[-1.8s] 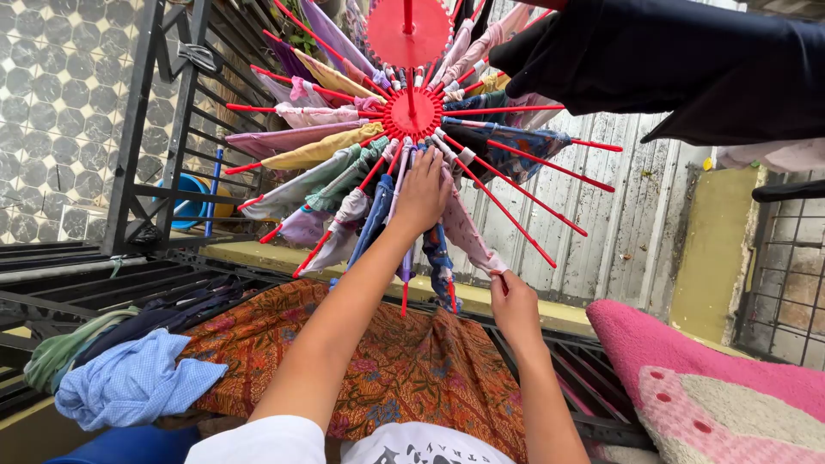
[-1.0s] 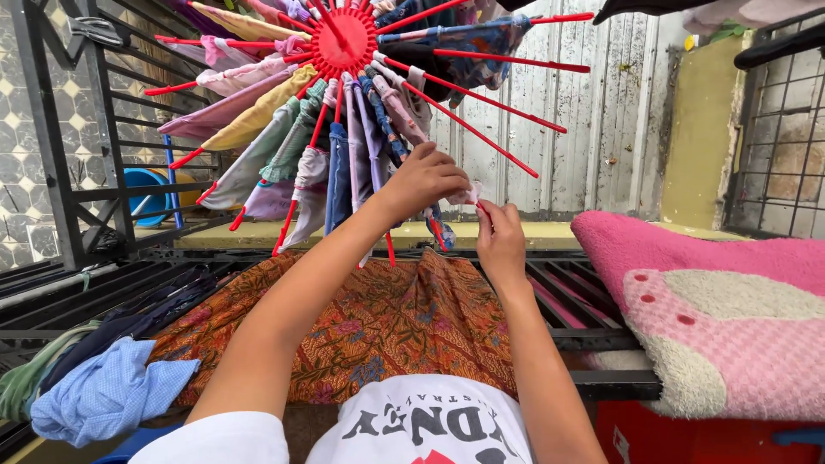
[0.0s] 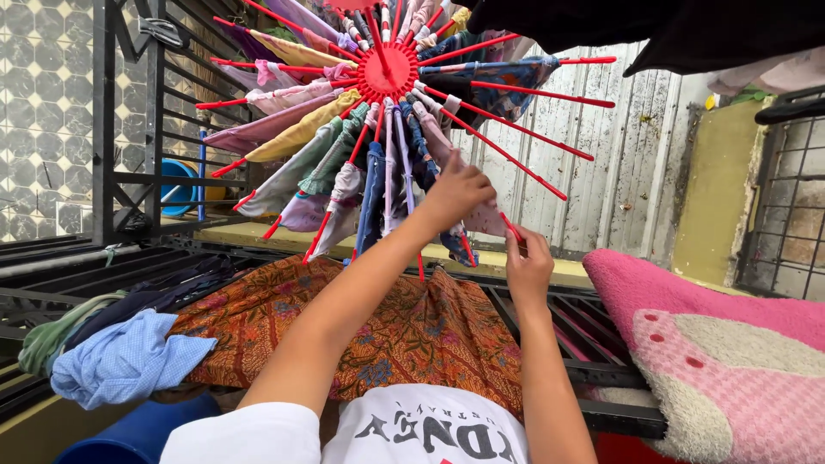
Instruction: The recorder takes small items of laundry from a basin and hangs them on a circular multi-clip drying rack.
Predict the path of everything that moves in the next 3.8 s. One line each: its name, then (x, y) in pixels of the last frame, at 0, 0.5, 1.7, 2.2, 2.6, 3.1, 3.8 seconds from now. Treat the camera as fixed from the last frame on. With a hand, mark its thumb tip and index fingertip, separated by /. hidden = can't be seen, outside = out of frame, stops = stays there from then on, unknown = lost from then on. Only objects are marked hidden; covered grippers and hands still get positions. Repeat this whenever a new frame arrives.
red circular drying rack: (387, 72) (372, 67) (342, 63) stops
pale pink patterned underwear: (464, 187) (418, 192) stops
left hand: (479, 196)/(487, 190) (454, 292)/(454, 271) (292, 455)/(295, 450) (277, 446)/(290, 446) (256, 382)/(266, 379) (241, 392)/(246, 399) (223, 371)/(238, 374)
right hand: (509, 233)/(515, 226) (499, 244)/(504, 234) (466, 265)/(483, 247) (399, 318)/(434, 291) (214, 322)/(221, 291) (221, 290)/(237, 274) (229, 295)/(228, 275)

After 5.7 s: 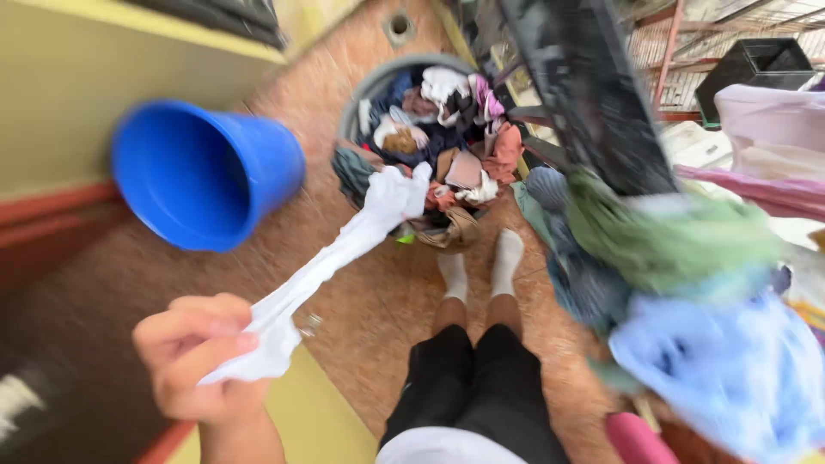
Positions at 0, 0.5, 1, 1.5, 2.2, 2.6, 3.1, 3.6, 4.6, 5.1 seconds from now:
white undershirt: (329, 264) (201, 324) (69, 386) (149, 264) outside outside (336, 244) (375, 192) stops
purple underwear with white trim: (485, 98) (485, 98) (485, 98) (485, 98) (485, 98) (485, 98) (485, 98) (468, 108) (354, 310) (550, 420)

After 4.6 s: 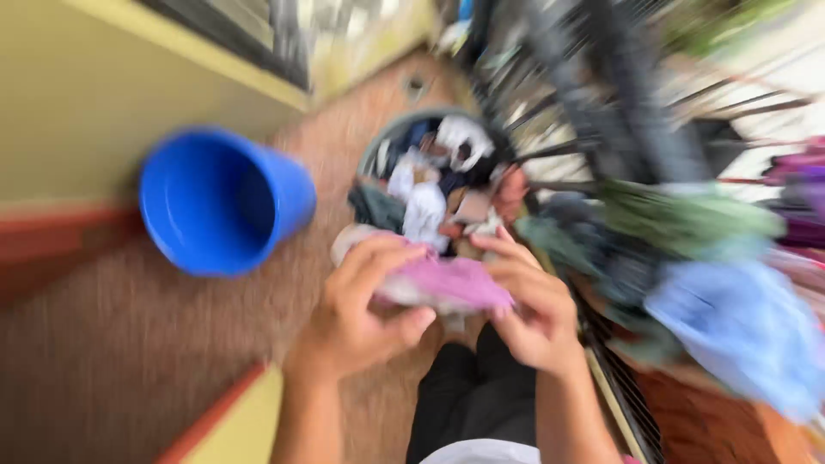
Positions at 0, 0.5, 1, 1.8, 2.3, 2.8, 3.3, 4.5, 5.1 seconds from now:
red circular drying rack: (802, 200) (802, 200) (802, 200) (802, 200) (802, 200) (802, 200) (778, 227) outside outside
purple underwear with white trim: (445, 282) (730, 458) outside outside outside outside outside outside outside
left hand: (429, 306)/(413, 254) (750, 463)/(741, 462) outside outside outside outside outside outside outside
right hand: (487, 302)/(479, 288) outside outside outside outside outside outside outside outside

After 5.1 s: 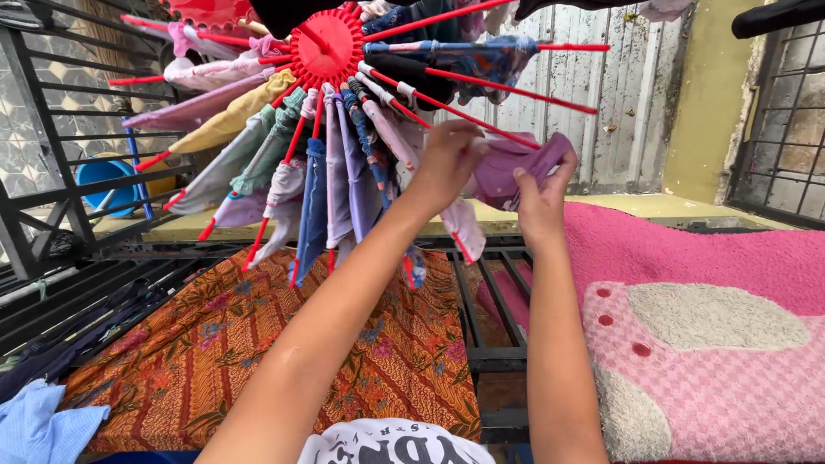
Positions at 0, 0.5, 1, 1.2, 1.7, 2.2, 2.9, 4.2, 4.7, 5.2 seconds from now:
red circular drying rack: (326, 46) (326, 46) (326, 46) (326, 46) (326, 46) (340, 71) (170, 4) stops
purple underwear with white trim: (518, 170) (472, 238) (495, 353) (479, 365) (412, 248) (443, 223) (236, 139) stops
left hand: (487, 154)/(478, 144) (457, 207)/(456, 203) (457, 315)/(458, 310) (459, 357)/(464, 344) (386, 186)/(386, 178) (424, 212)/(438, 203) outside (134, 433)/(157, 440) unknown
right hand: (518, 172)/(557, 137) (528, 231)/(535, 229) (518, 334)/(524, 325) (514, 351)/(517, 340) (445, 263)/(444, 257) (466, 274)/(471, 268) (472, 364)/(457, 332) (96, 438)/(105, 405) (88, 342)/(57, 307) (56, 382)/(16, 353)

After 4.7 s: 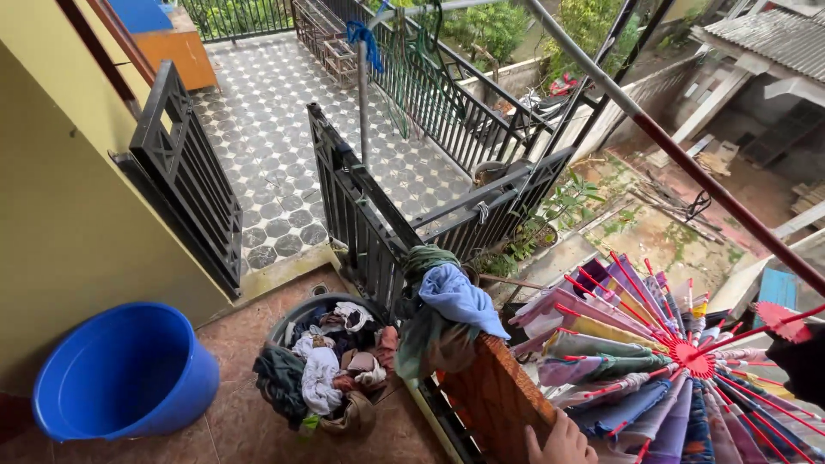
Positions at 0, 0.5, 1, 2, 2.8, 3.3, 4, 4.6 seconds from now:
cream white underwear: (371, 376) (371, 376) (371, 376) (350, 376) (313, 381) (390, 383) (614, 448) outside
right hand: (527, 428)/(560, 407) (529, 434)/(564, 412) outside/(550, 456) (367, 392)/(366, 392) (354, 410)/(369, 401) (422, 455)/(431, 451) outside outside

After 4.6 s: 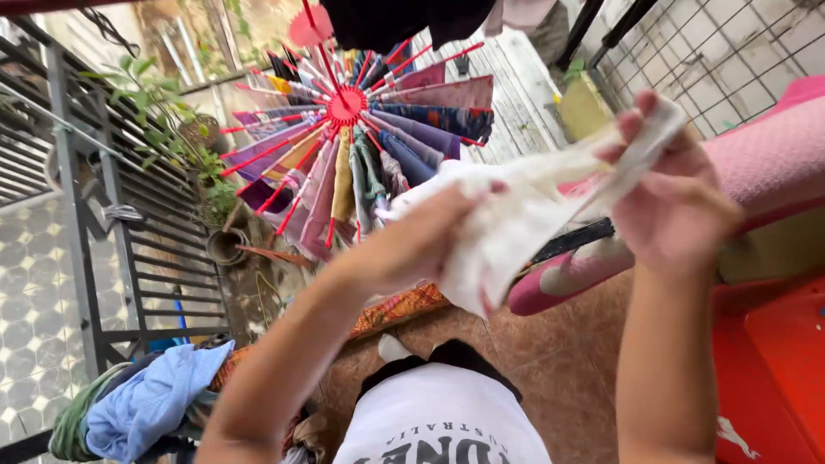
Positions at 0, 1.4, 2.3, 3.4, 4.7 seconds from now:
red circular drying rack: (346, 106) (499, 46) outside outside (514, 41)
cream white underwear: (535, 213) (625, 169) (646, 170) (538, 115) (481, 126)
left hand: (477, 186)/(510, 187) (578, 157)/(577, 149) (604, 170)/(608, 174) (496, 97)/(489, 101) (466, 104)/(459, 112)
right hand: (672, 152)/(642, 99) (667, 176)/(662, 179) (680, 159)/(673, 166) (577, 123)/(571, 128) (500, 174)/(497, 179)

